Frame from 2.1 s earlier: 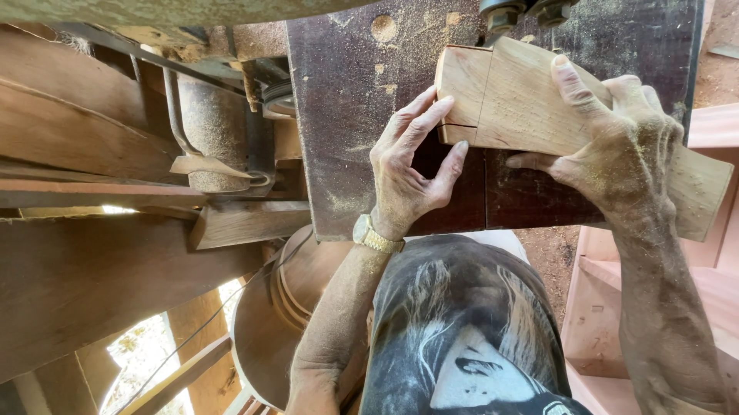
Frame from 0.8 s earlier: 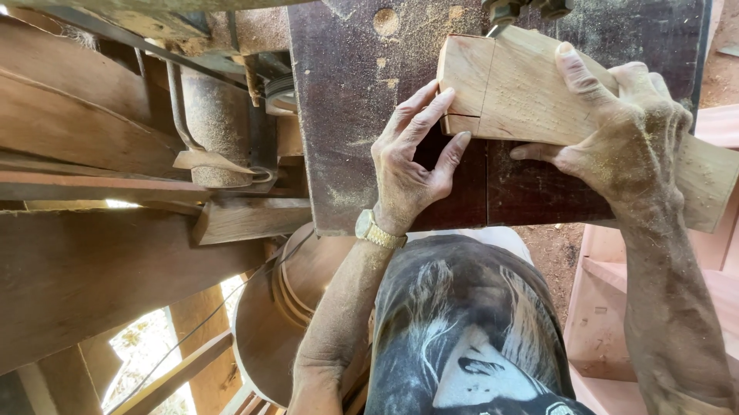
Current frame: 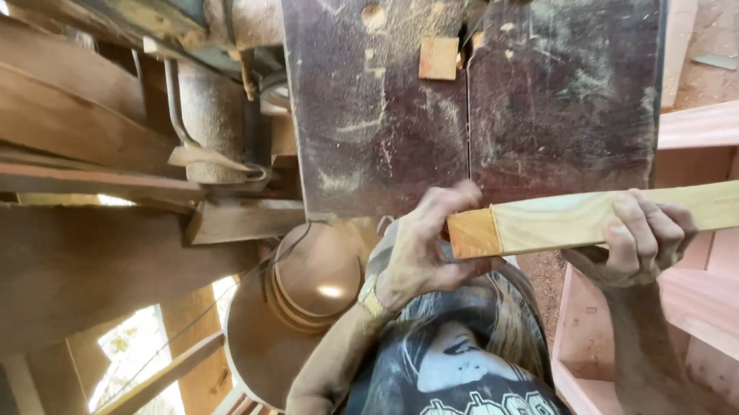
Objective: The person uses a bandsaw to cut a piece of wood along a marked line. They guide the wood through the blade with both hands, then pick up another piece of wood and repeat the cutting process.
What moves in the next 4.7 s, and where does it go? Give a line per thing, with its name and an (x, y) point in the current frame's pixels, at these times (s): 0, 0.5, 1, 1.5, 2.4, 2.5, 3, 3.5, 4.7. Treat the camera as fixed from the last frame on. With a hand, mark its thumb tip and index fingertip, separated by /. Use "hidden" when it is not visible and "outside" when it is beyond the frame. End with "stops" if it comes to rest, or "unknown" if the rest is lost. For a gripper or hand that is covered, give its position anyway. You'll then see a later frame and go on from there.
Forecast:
curved tan wood piece with notched end: (598, 219) (722, 284) (733, 297) (719, 284) (569, 229) (555, 216) (523, 187) (406, 160) (364, 84)
left hand: (497, 261)/(472, 209) (582, 335)/(612, 330) (590, 317)/(622, 316) (567, 314)/(589, 269) (538, 348)/(518, 268) (541, 352)/(516, 261) (444, 282)/(438, 212) (466, 222)/(426, 132) (445, 150)/(408, 48)
right hand: (545, 235)/(609, 223) (684, 284)/outside (671, 310)/outside (697, 309)/outside (529, 231)/(628, 166) (520, 216)/(613, 154) (566, 208)/(587, 189) (490, 189)/(541, 136) (472, 137)/(512, 85)

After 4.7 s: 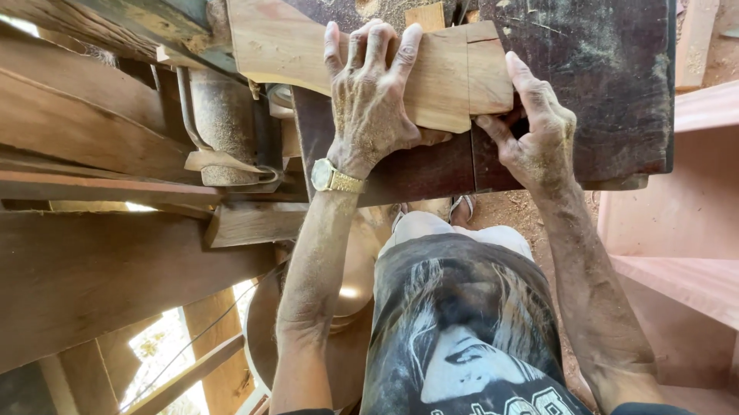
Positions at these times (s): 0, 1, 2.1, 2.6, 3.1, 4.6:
curved tan wood piece with notched end: (369, 63) (370, 54) (374, 47) (372, 43) (372, 38) (373, 26)
left hand: (450, 130)/(412, 26) (447, 118)/(412, 10) (448, 114)/(414, 3) (447, 109)/(412, 0) (446, 107)/outside (432, 88)/outside
right hand: (478, 117)/(515, 60) (475, 108)/(515, 49) (479, 106)/(519, 40) (476, 102)/(516, 37) (477, 103)/(514, 33) (473, 90)/(511, 20)

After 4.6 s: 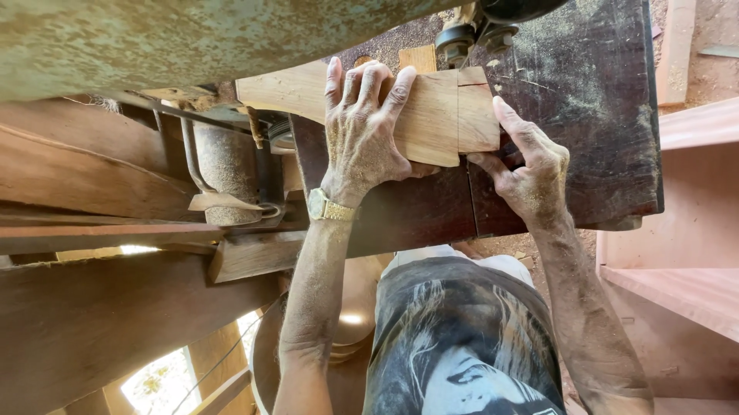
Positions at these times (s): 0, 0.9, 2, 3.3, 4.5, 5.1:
curved tan wood piece with notched end: (369, 104) (370, 95) (361, 50) (381, 207) hidden outside
left hand: (429, 154)/(411, 67) (428, 151)/(411, 59) (422, 128)/(411, 12) (429, 261)/(425, 182) unknown
right hand: (468, 156)/(500, 98) (469, 147)/(503, 88) (463, 105)/(496, 50) (499, 88)/(508, 47) outside outside

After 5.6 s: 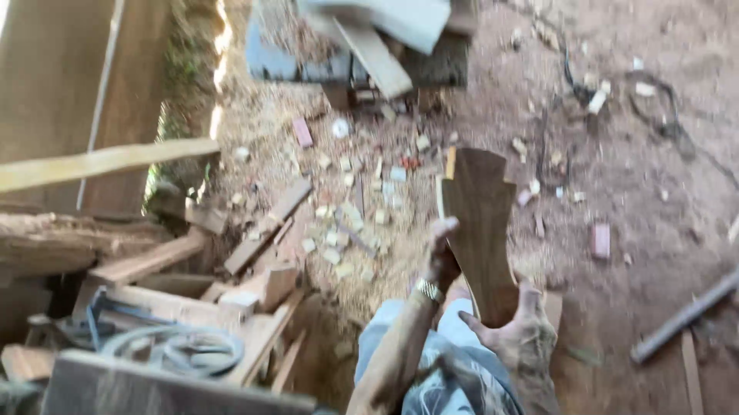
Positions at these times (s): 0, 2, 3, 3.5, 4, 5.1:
pale curved wood piece with pencil lines: hidden hidden outside (40, 208) (74, 186) (10, 156)
left hand: (455, 229)/(475, 214) (265, 316)/(210, 317) (27, 288)/(7, 257) outside (9, 188)/(49, 181) (51, 174)/(45, 68)
right hand: (461, 315)/(516, 274) (259, 187)/(216, 174) unknown

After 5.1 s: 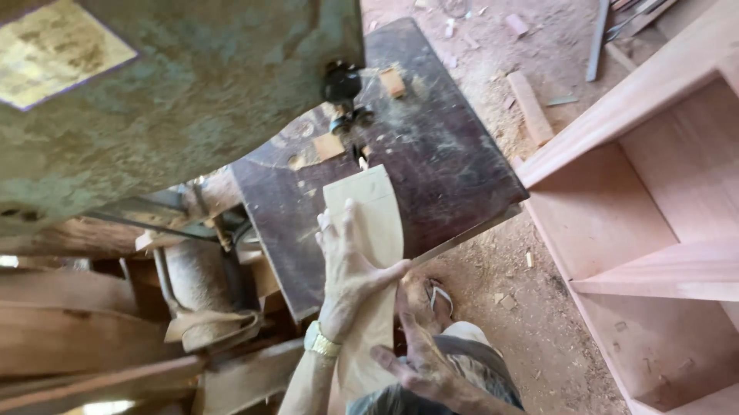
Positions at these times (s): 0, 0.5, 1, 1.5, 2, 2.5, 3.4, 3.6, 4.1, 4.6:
pale curved wood piece with pencil lines: (369, 277) (381, 266) (365, 277) (368, 290) (360, 291) (355, 283) (353, 279) (352, 278) (347, 277) (347, 272)
left hand: (409, 264)/(345, 199) (422, 257)/(339, 192) (415, 399)/(348, 319) (388, 344)/(337, 267) (387, 331)/(334, 244) (390, 323)/(334, 240) (384, 321)/(328, 234) (383, 319)/(326, 232) (384, 313)/(321, 233) (380, 306)/(319, 228)
right hand: (376, 348)/(410, 282) (419, 266)/(450, 218) (365, 262)/(401, 212) (351, 287)/(404, 226) (384, 293)/(401, 245) (377, 290)/(383, 242) (369, 301)/(377, 239) (367, 299)/(376, 238) (367, 294)/(372, 237) (368, 288)/(374, 236)

